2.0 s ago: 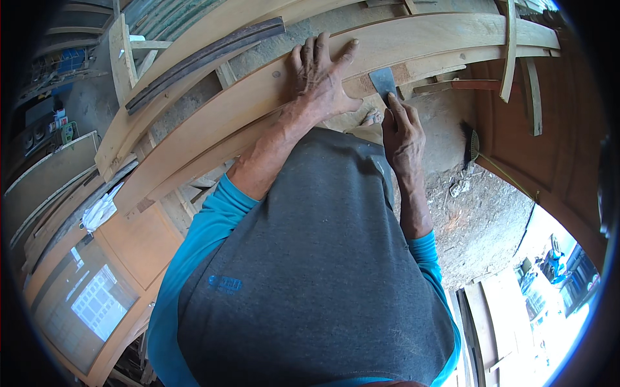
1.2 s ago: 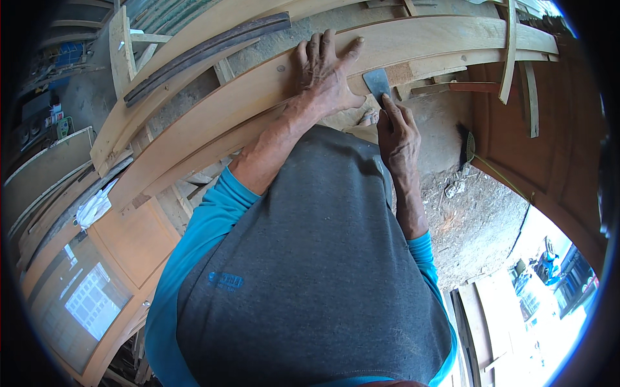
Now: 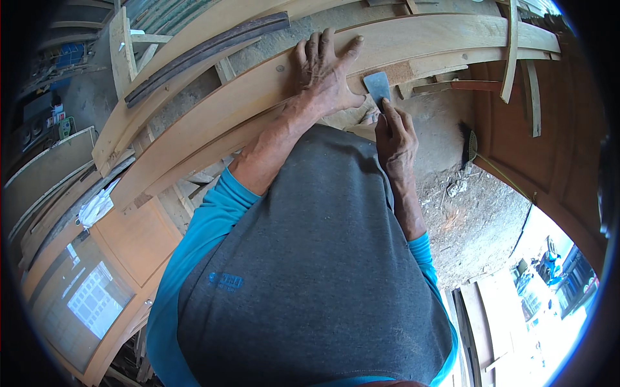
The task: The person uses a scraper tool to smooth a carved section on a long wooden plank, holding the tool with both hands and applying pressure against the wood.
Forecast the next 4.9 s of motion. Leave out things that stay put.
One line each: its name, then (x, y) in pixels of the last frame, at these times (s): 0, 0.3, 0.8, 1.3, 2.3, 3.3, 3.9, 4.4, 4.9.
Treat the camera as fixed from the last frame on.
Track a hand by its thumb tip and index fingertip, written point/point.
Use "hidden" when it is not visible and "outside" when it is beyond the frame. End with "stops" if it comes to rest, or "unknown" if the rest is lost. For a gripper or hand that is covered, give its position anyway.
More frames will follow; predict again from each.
metal putty scraper: (382, 97) (382, 106) (404, 107) (411, 92) (441, 48) (441, 42) (452, 48) stops
left hand: (359, 95)/(361, 40) (357, 96)/(360, 39) (350, 97)/(356, 37) (347, 96)/(353, 36) (337, 105)/(345, 42) (345, 106)/(349, 49) (351, 100)/(357, 43) (365, 96)/(362, 42) (368, 101)/(360, 43)
right hand: (381, 118)/(385, 99) (384, 126)/(387, 107) (386, 123)/(402, 106) (400, 108)/(415, 93) (440, 67)/(442, 52) (448, 61)/(445, 44) unknown

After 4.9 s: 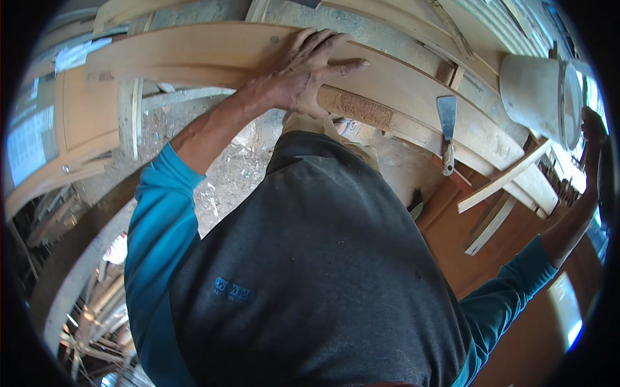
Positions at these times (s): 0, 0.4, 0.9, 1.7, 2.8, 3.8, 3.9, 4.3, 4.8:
right hand: (590, 121)/(584, 107) (456, 146)/(456, 133) (365, 115)/(368, 110) (360, 112)/(364, 107) (380, 117)/(386, 113) (395, 123)/(399, 118) (397, 123)/(402, 118) (401, 125)/(406, 119) (402, 127)/(406, 122)

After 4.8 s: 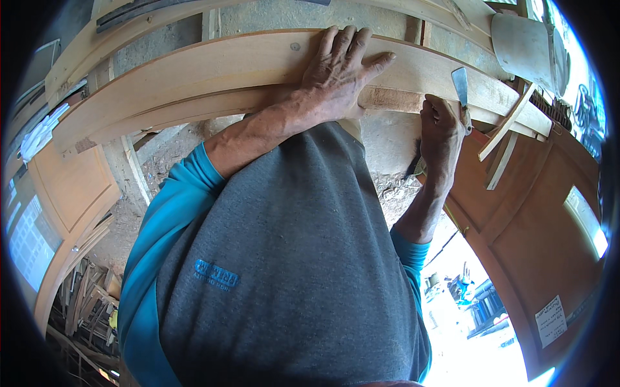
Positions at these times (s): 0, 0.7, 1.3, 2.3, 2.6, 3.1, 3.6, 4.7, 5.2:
right hand: (426, 104)/(427, 98) (387, 99)/(387, 91) (395, 105)/(394, 97) (402, 111)/(402, 102) (406, 111)/(406, 103) (401, 108)/(401, 102) (401, 99)/(402, 92) (385, 100)/(385, 93) (415, 106)/(415, 99)

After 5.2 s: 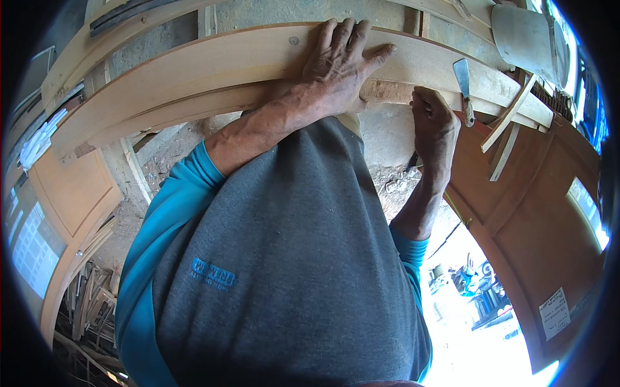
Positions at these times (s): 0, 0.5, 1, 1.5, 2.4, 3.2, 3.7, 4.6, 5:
metal putty scraper: (465, 93) (465, 93) (465, 93) (465, 93) (465, 93) (468, 92) (417, 113) (393, 108) (384, 108)
right hand: (417, 99)/(417, 92) (417, 95)/(417, 88) (421, 95)/(421, 88) (425, 97)/(427, 90) (419, 96)/(420, 87) (459, 103)/(470, 95) (400, 127)/(419, 114) (376, 128)/(389, 110) (369, 130)/(378, 111)

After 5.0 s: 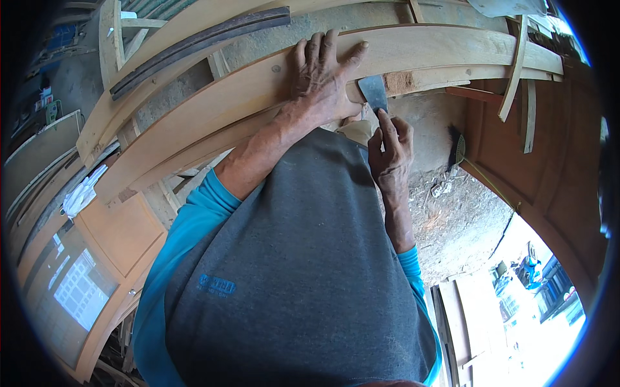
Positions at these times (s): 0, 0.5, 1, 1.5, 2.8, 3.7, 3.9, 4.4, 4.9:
metal putty scraper: (379, 104) (392, 101) (404, 100) (406, 100) (385, 96) (394, 87) (395, 84) (404, 83) (411, 81)
right hand: (379, 132)/(379, 110) (403, 124)/(397, 105) (407, 126)/(408, 105) (405, 126)/(409, 105) (404, 120)/(394, 95) (419, 102)/(402, 83) (418, 101)/(402, 83) (426, 99)/(411, 81) (434, 96)/(417, 80)

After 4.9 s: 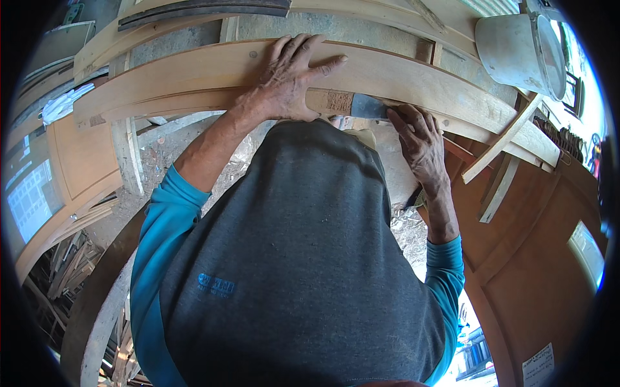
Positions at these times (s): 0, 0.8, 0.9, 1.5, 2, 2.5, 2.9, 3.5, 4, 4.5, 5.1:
metal putty scraper: (381, 109) (399, 113) (400, 113) (424, 117) (418, 133) (388, 127) (383, 125) (376, 126) (368, 124) (359, 120) (352, 119)
right hand: (402, 133)/(390, 111) (415, 134)/(407, 113) (417, 133)/(409, 113) (441, 138)/(434, 116) (408, 157)/(421, 140) (373, 143)/(388, 131) (362, 142)/(378, 127) (360, 147)/(373, 128) (354, 146)/(367, 125) (347, 144)/(357, 123) (340, 144)/(351, 121)

